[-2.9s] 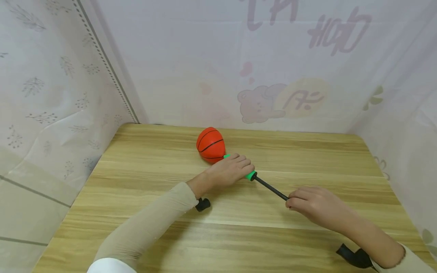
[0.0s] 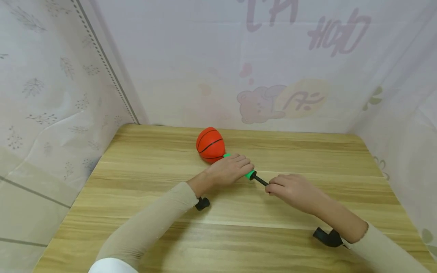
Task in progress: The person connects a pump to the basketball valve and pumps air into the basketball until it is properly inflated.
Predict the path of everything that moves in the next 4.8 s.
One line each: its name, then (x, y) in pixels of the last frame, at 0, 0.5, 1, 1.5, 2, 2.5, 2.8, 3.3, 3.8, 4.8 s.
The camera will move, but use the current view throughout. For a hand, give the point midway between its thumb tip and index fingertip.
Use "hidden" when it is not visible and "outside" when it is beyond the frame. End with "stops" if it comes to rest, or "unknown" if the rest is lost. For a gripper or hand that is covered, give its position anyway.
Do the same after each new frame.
right hand: (263, 194) (283, 211) (262, 192) (254, 190) (271, 205) (274, 208) (259, 195) (255, 194) (275, 215) (253, 195)

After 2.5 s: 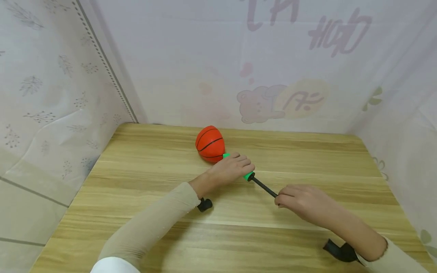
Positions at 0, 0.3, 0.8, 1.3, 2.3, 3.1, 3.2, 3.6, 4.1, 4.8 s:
right hand: (273, 208) (259, 195) (255, 194) (274, 215) (253, 195) (271, 214) (265, 208) (252, 192) (264, 215) (265, 198)

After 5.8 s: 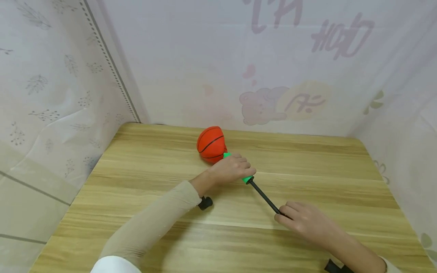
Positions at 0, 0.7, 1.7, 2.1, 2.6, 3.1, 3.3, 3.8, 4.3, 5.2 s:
right hand: (275, 218) (255, 192) (264, 207) (251, 190) (271, 215) (261, 204) (254, 195) (261, 208) (271, 217) (261, 210)

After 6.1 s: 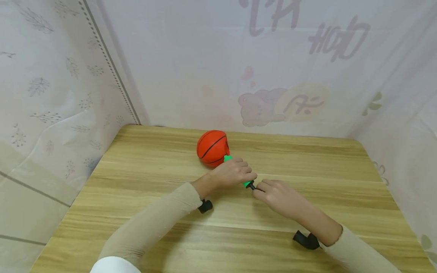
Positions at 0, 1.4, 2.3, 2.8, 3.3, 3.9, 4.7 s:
right hand: (253, 198) (252, 199) (266, 220) (251, 198) (267, 222) (255, 203) (268, 227)

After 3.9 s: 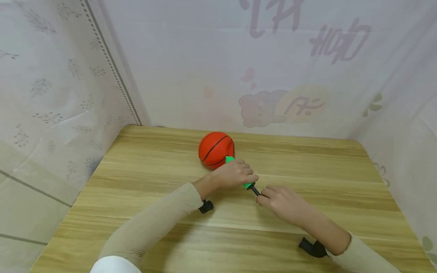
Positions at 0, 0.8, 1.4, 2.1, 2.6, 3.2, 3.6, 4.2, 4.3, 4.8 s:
right hand: (257, 204) (270, 228) (257, 201) (272, 229) (259, 205) (269, 222) (269, 221) (257, 204) (261, 210) (270, 224)

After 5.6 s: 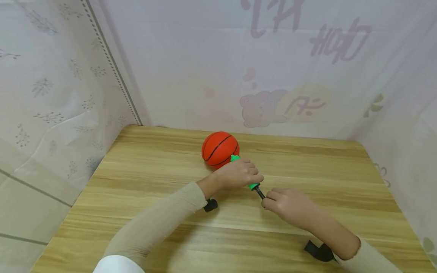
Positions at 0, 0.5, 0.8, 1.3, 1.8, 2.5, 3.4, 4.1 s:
green and black hand pump: (253, 185) (251, 180) (250, 176) (252, 178) (253, 179) (255, 183) stops
right hand: (262, 209) (275, 223) (270, 209) (261, 196) (278, 221) (262, 199) (261, 205) (278, 226)

